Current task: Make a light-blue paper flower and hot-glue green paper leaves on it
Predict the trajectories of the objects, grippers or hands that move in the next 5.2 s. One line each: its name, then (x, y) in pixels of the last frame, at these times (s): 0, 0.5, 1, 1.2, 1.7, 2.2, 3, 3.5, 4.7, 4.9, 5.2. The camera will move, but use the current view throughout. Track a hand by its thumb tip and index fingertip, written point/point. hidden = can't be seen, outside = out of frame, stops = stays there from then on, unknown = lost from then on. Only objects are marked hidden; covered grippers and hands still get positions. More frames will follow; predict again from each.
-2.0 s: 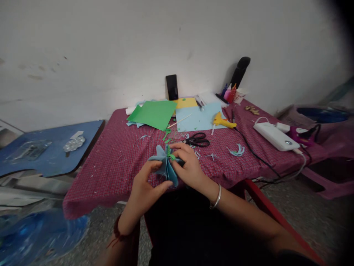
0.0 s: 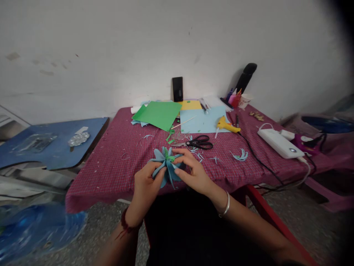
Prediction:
left hand: (164, 168)/(166, 170) (164, 170)/(169, 168) (166, 169)/(171, 171) (166, 169)/(167, 167) (158, 165)/(155, 160) (166, 169)/(168, 165) (160, 170)/(163, 171) (159, 170)/(162, 172) (165, 167)/(165, 168) (163, 165)/(163, 169) (161, 165)/(159, 169)
right hand: (175, 170)/(173, 166) (173, 165)/(173, 169) (172, 166)/(172, 171) (174, 161)/(174, 165) (177, 162)/(177, 164) (174, 166)/(173, 167) (185, 181)/(181, 181) (190, 156)/(185, 156) (174, 160)/(175, 164) (177, 158)/(175, 158) (184, 158)/(181, 161)

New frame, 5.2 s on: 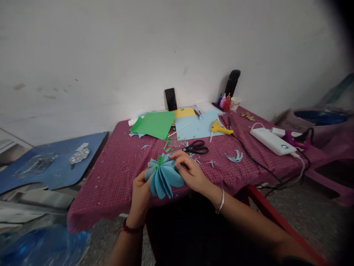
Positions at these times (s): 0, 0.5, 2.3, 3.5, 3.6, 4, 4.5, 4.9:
light-blue paper flower with green leaves: (163, 176) (165, 182) hidden (166, 175) (165, 174) (166, 176) (168, 182) (165, 184)
yellow hot glue gun: (220, 129) (220, 129) hidden (213, 165) (205, 162) (177, 162) (174, 158) (170, 160)

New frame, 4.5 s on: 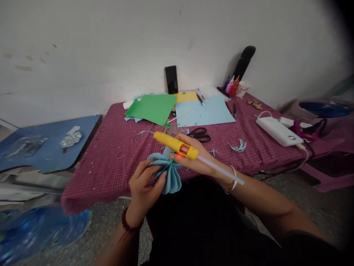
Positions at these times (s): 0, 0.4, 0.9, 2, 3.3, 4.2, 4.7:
light-blue paper flower with green leaves: (167, 171) (164, 173) (164, 175) (161, 167) (159, 163) (165, 166) (166, 167)
yellow hot glue gun: (175, 146) (171, 149) (171, 156) (170, 144) (166, 168) (192, 171) (199, 179)
left hand: (162, 172)/(163, 168) (158, 169)/(160, 173) (162, 169)/(162, 173) (154, 165)/(156, 170) (152, 161)/(154, 162) (161, 170)/(160, 174) (175, 177)/(168, 175)
right hand: (170, 156)/(177, 151) (166, 160)/(172, 154) (167, 165)/(172, 158) (169, 156)/(175, 151) (168, 173)/(173, 169) (192, 177)/(197, 175) (200, 188)/(206, 185)

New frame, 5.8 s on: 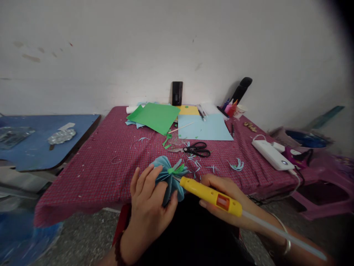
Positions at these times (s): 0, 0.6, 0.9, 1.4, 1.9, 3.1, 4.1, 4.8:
light-blue paper flower with green leaves: (168, 179) (168, 178) (168, 177) (165, 172) (164, 176) (154, 177) (156, 161) (155, 167)
yellow hot glue gun: (211, 196) (210, 195) (209, 196) (217, 193) (210, 183) (221, 157) (226, 138) (226, 138)
left hand: (171, 189)/(170, 188) (171, 189)/(169, 189) (170, 188)/(169, 189) (153, 177)/(159, 175) (150, 173)/(153, 174) (139, 173)/(139, 176) (146, 175)/(151, 172) unknown
right hand: (202, 203)/(206, 199) (200, 202)/(207, 199) (201, 203)/(207, 200) (201, 198)/(205, 195) (197, 191)/(192, 185) (221, 163)/(219, 156) (166, 174)/(162, 172) (167, 177)/(157, 176)

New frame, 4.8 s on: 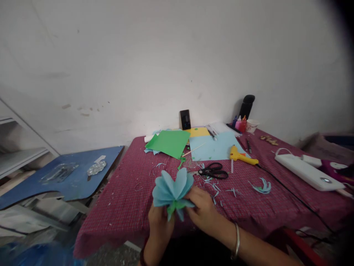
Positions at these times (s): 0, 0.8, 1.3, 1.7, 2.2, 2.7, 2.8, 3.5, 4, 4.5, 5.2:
light-blue paper flower with green leaves: (173, 192) (160, 188) (179, 190) (183, 197) (183, 177) (200, 175) (203, 176) (213, 178) (205, 183) (204, 183) (205, 186)
right hand: (185, 202)/(176, 201) (194, 195)/(190, 194) (195, 182)/(199, 188) (198, 181)/(201, 188) (210, 190)/(208, 199) (212, 180)/(210, 185) (219, 172)/(219, 177) (231, 174)/(231, 179) (231, 199)/(224, 198) (231, 195)/(229, 193) (219, 200)/(214, 194)

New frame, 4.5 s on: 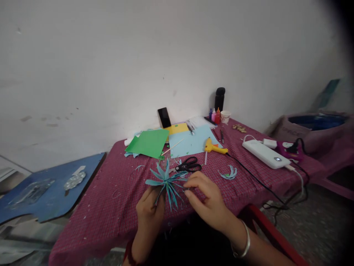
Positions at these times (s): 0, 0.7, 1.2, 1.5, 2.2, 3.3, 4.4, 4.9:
light-blue paper flower with green leaves: (166, 183) (169, 185) (168, 187) (169, 186) (167, 196) (173, 194) (155, 220) (143, 210)
left hand: (161, 192)/(169, 191) (165, 193)/(170, 197) (157, 189)/(153, 191) (168, 204)/(165, 191) (164, 207)/(169, 213) (166, 199)/(171, 201) (147, 207)/(145, 205) (133, 209)/(133, 211)
right hand: (187, 190)/(184, 189) (180, 196)/(174, 191) (181, 194)/(176, 198) (182, 199)/(173, 199) (183, 207)/(173, 205) (190, 196)/(187, 201) (188, 165)/(182, 164) (192, 166)/(186, 163)

